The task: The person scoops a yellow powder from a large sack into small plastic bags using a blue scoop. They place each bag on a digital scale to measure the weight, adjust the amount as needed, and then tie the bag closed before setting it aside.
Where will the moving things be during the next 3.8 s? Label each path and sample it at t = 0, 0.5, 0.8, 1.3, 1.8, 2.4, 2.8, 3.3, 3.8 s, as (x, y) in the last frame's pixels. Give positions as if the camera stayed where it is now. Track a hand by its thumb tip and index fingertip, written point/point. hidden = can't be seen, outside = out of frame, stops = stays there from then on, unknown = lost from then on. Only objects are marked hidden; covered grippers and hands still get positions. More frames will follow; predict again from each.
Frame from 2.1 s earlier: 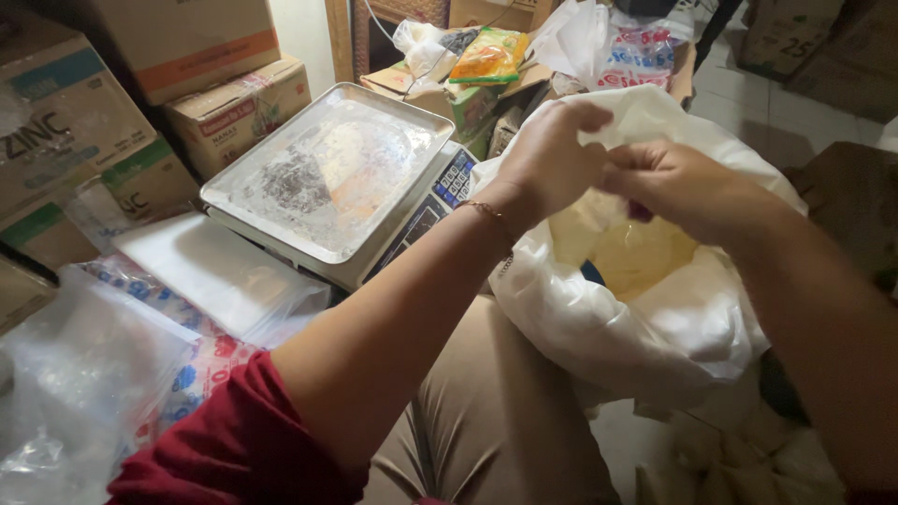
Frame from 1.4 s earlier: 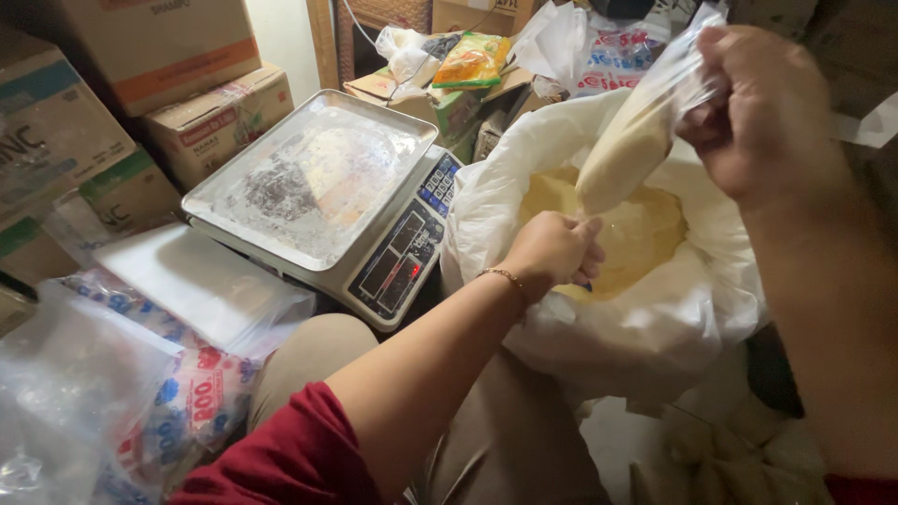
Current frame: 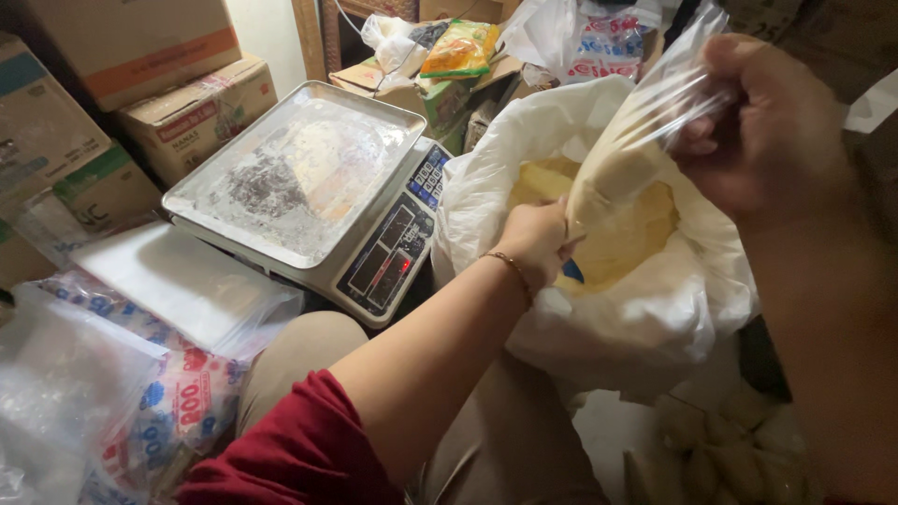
small clear plastic bag of yellow powder: (624, 157) (639, 139) (579, 115) (324, 133) (270, 178) (270, 188) (296, 194) (264, 195) (264, 195)
blue plastic scoop: (571, 269) (571, 269) (571, 269) (571, 269) (571, 269) (571, 269) (571, 269) (571, 269) (533, 211)
left hand: (566, 182)/(580, 193) (662, 156)/(613, 102) (620, 183)/(547, 93) (365, 183)/(307, 127) (280, 219)/(250, 163) (261, 226)/(254, 165) (310, 224)/(253, 161) (326, 264)/(282, 202) (324, 264)/(283, 208)
right hand: (716, 53)/(715, 82) (678, 70)/(659, 78) outside/(692, 23) (345, 38)/(361, 70) (312, 141)/(313, 162) (315, 178)/(317, 192) (366, 153)/(364, 150) (547, 231)/(551, 226) (552, 213)/(561, 205)

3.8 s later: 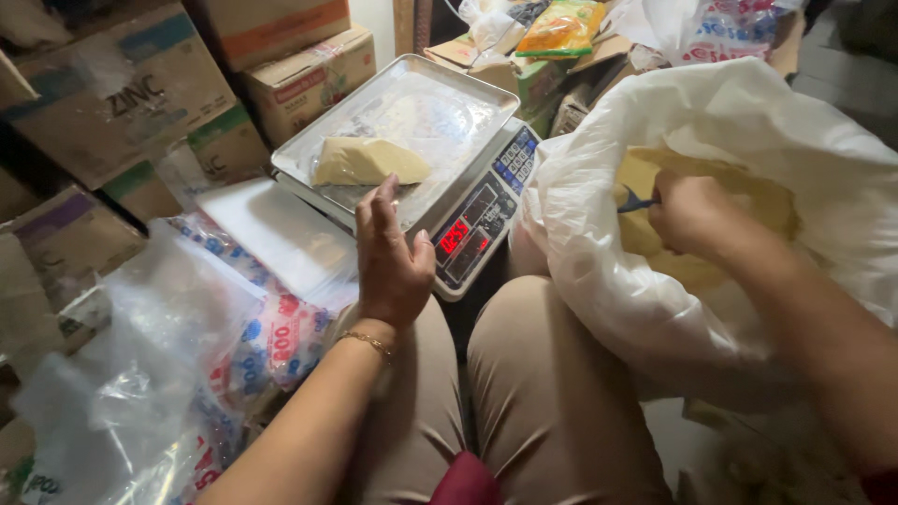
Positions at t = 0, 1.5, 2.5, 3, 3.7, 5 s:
blue plastic scoop: (638, 203) (515, 118) (434, 169) (472, 149) (693, 164) (705, 156)
right hand: (650, 209)/(660, 201) (598, 157)/(584, 169) (485, 196)/(470, 194) (513, 196)/(504, 178) (718, 228)/(717, 205) (760, 207)/(750, 205)

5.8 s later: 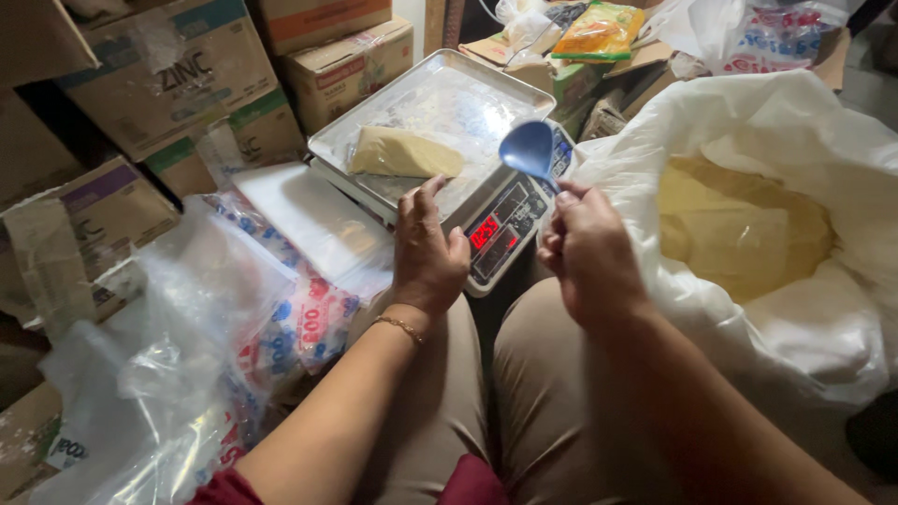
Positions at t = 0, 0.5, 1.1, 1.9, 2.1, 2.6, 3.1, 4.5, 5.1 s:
small clear plastic bag of yellow powder: (404, 153) (404, 153) (404, 153) (404, 153) (404, 153) (404, 153) (404, 153) (419, 148) (422, 250)
blue plastic scoop: (532, 153) (500, 165) (471, 162) (514, 154) (535, 128) (757, 133) (676, 214) hidden hidden
left hand: (454, 230)/(439, 176) (455, 230)/(438, 174) (457, 230)/(438, 175) (455, 232)/(439, 176) (454, 233)/(438, 176) (452, 232)/(437, 180) (465, 237)/(458, 193) (414, 48)/(413, 53) (360, 183)/(360, 186)
right hand: (565, 195)/(551, 184) (541, 191)/(529, 192) (513, 176)/(503, 179) (550, 186)/(542, 184) (572, 165)/(561, 165) (823, 187)/(815, 191) (708, 239)/(710, 225) (570, 172)/(551, 145) (481, 203)/(486, 199)

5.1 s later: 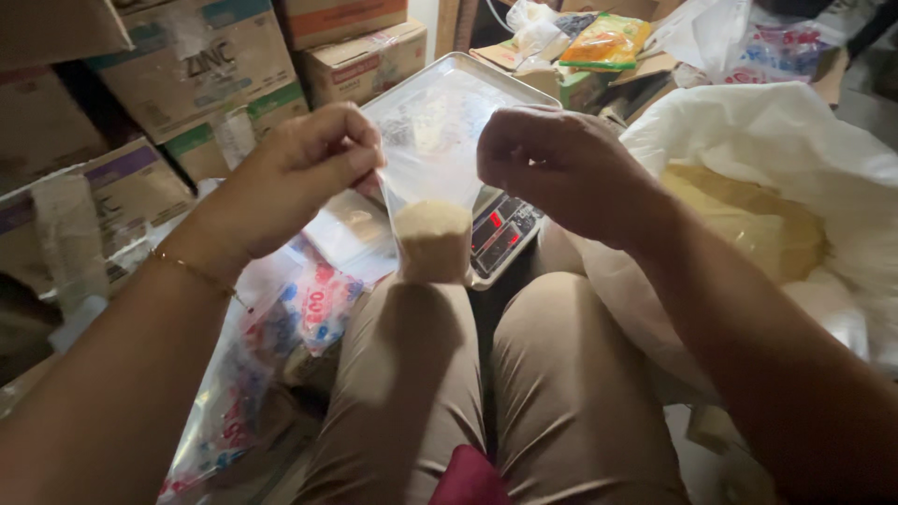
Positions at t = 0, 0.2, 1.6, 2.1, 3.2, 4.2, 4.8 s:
small clear plastic bag of yellow powder: (432, 227) (410, 240) (403, 243) (400, 242) (416, 277) (466, 279) (468, 279)
left hand: (381, 157)/(381, 160) (346, 171)/(345, 171) (425, 291)/(421, 238) (430, 294)/(420, 239) (455, 231)/(463, 226) (493, 197)/(513, 204) (485, 265)/(494, 267)
right hand: (492, 179)/(495, 177) (475, 184)/(471, 189) (458, 283)/(442, 236) (436, 274)/(439, 208) (405, 203)/(406, 200) (455, 237)/(448, 218) (452, 265)/(448, 262)

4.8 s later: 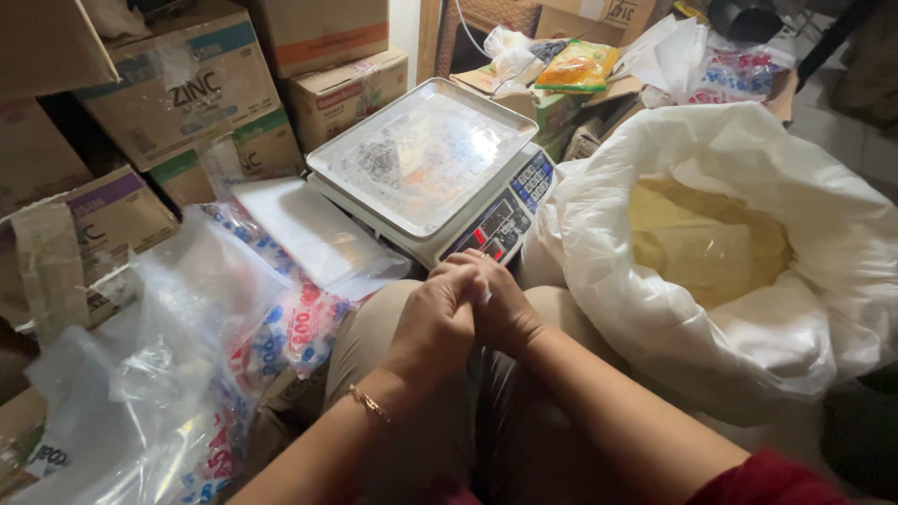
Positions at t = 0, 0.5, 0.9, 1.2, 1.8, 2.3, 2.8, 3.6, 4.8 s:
small clear plastic bag of yellow powder: (457, 302) (458, 302) (459, 302) (405, 294) (412, 308) (408, 305) (421, 262) (411, 297) (409, 321)
left hand: (473, 288)/(482, 289) (488, 324)/(501, 329) (464, 193)/(471, 218) (404, 173)/(420, 197) (434, 259)/(445, 277) (428, 253)/(434, 267) (428, 213)/(425, 214) (409, 222)/(412, 225) (386, 240)/(390, 241)
right hand: (440, 289)/(437, 285) (438, 305)/(439, 293) (424, 246)/(428, 206) (407, 220)/(397, 227) (453, 197)/(444, 221) (458, 256)/(473, 262) (455, 254)/(456, 276) (438, 232)/(443, 234) (397, 256)/(401, 229)

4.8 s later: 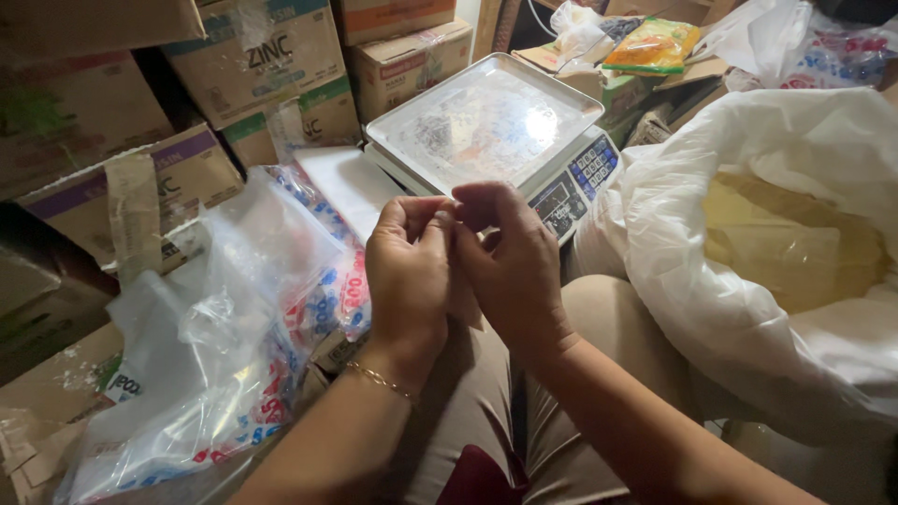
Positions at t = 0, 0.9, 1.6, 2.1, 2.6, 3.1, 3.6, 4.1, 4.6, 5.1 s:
small clear plastic bag of yellow powder: (462, 288) (471, 291) (470, 275) (465, 273) (473, 292) (477, 282) (480, 292) (482, 301) (527, 294) (523, 267)
left hand: (445, 205)/(448, 206) (460, 217)/(467, 216) (455, 234)/(444, 212) (450, 219)/(443, 207) (460, 222)/(475, 223) (471, 237)/(485, 236) (475, 244)/(484, 243) (478, 261)/(462, 242) (528, 263)/(515, 233) (537, 244)/(518, 225)
right hand: (456, 221)/(462, 193) (474, 220)/(482, 206) (473, 229)/(471, 216) (480, 229)/(476, 213) (478, 222)/(488, 213) (487, 215)/(489, 226) (482, 225)/(480, 228) (482, 238)/(474, 236) (535, 227)/(525, 228) (534, 218)/(526, 224)

